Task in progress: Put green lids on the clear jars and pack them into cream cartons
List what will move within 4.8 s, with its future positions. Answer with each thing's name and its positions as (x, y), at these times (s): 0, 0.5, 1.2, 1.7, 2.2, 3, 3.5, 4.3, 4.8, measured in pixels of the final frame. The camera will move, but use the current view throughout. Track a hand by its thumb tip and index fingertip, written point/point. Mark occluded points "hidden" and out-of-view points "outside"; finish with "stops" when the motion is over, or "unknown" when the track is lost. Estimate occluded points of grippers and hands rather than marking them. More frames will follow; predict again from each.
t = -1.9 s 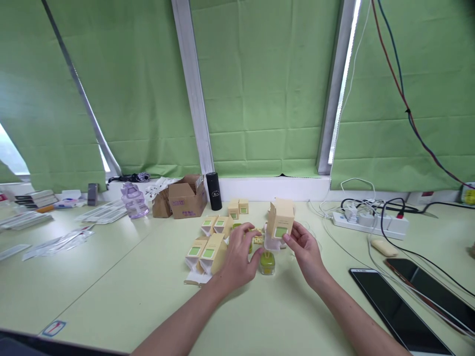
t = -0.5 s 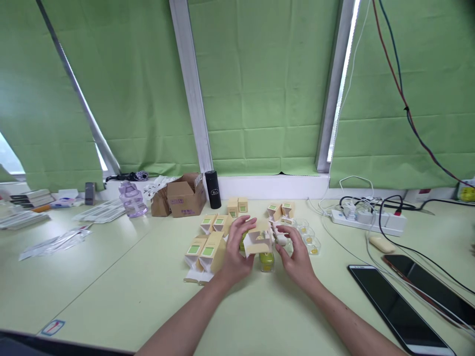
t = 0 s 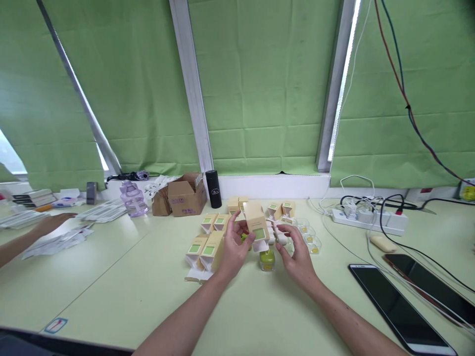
cream carton with green label: (256, 224) (261, 236) (267, 236) (267, 237) (266, 237) (267, 239) (270, 238) (267, 237) (264, 236)
left hand: (254, 232)/(242, 213) (256, 229)/(248, 221) (261, 242)/(258, 222) (263, 244)/(264, 228) (263, 242)/(263, 229) (263, 243)/(263, 232) (265, 245)/(265, 225) (268, 249)/(263, 227) (265, 245)/(260, 228)

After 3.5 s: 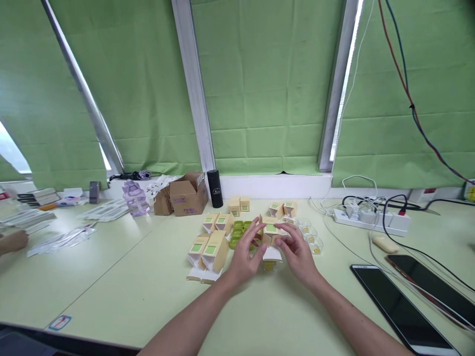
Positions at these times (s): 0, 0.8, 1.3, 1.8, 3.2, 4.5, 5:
cream carton with green label: (272, 237) (268, 236) (265, 235) (264, 237) (266, 232) stops
left hand: (267, 245)/(266, 225) (270, 248)/(265, 226) (267, 245)/(262, 228) stops
right hand: (278, 238)/(275, 226) (278, 240)/(273, 227) (277, 244)/(270, 230) (276, 246)/(270, 232) stops

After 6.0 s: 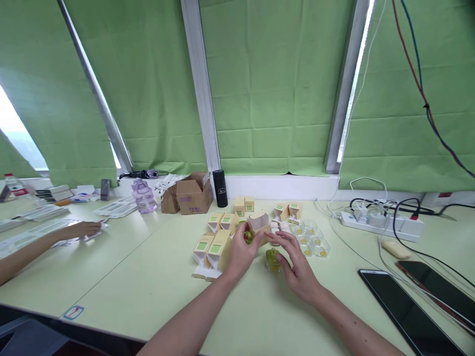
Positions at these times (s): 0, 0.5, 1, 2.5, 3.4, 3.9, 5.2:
cream carton with green label: (259, 225) (261, 234) (269, 253) (270, 256) (273, 259) (274, 262) (273, 264)
clear jar with green lid: (273, 260) (279, 254) (285, 251) (286, 251) (286, 231) (277, 237) (274, 251)
left hand: (263, 230)/(257, 226) (261, 235)/(254, 222) (267, 258)/(265, 238) (255, 249)/(263, 230) (257, 253)/(268, 230) stops
right hand: (278, 254)/(268, 241) (283, 261)/(277, 252) (289, 259)/(285, 249) (288, 259)/(283, 248) (290, 236)/(291, 221) (283, 244)/(280, 228) (279, 259)/(277, 249)

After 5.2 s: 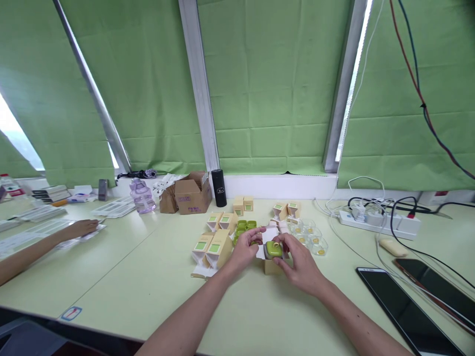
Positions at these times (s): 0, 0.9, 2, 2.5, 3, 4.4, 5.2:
left hand: (256, 253)/(268, 231) (256, 253)/(268, 231) (256, 249)/(266, 232) (269, 246)/(266, 232) (274, 248)/(266, 233) (270, 248)/(264, 233) (273, 247)/(270, 245)
right hand: (278, 258)/(276, 248) (276, 248)/(274, 251) (288, 242)/(282, 236) (285, 242)/(283, 235) (286, 245)/(285, 234) (275, 246)/(276, 240) (274, 245)/(275, 239)

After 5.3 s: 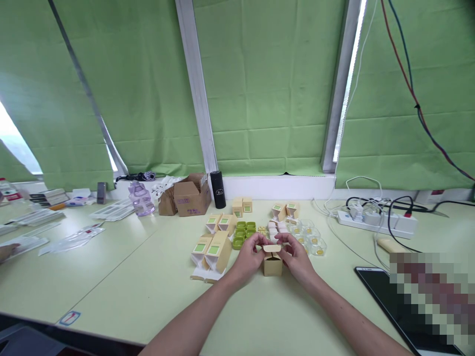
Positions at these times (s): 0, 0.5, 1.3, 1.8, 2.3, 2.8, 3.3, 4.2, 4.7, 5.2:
left hand: (271, 249)/(269, 247) (271, 249)/(268, 247) (271, 246)/(271, 244) (270, 249)/(272, 245) (270, 251)/(272, 244) (271, 255)/(273, 244) (269, 258)/(273, 244) (259, 248)/(262, 238) (257, 241)/(259, 240) (276, 264)/(283, 244)
right hand: (274, 247)/(275, 240) (277, 246)/(278, 241) (279, 256)/(276, 257) (281, 257)/(276, 258) (279, 251)/(278, 251) (278, 252)/(276, 243) (277, 254)/(275, 244) (282, 262)/(274, 238) (291, 251)/(283, 240) (289, 259)/(284, 255)

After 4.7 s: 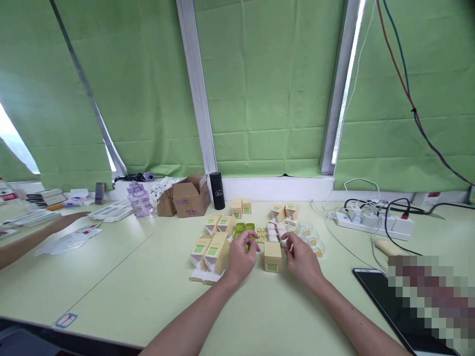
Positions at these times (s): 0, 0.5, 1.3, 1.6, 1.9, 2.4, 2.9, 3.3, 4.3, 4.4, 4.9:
cream carton with green label: (272, 256) (275, 255) (250, 207) (250, 211) (250, 210) (249, 204) stops
left hand: (256, 242)/(258, 241) (274, 265)/(282, 245) (249, 210)/(253, 201) (247, 217)/(253, 210) (248, 217)/(254, 209) (253, 224)/(255, 216) (256, 221)/(255, 213) (256, 219)/(254, 210) stops
right hand: (290, 252)/(282, 241) (288, 261)/(282, 256) (285, 261)/(282, 260) (283, 261)/(281, 258) (282, 261)/(280, 257) (280, 262)/(280, 260) (279, 262)/(278, 256) stops

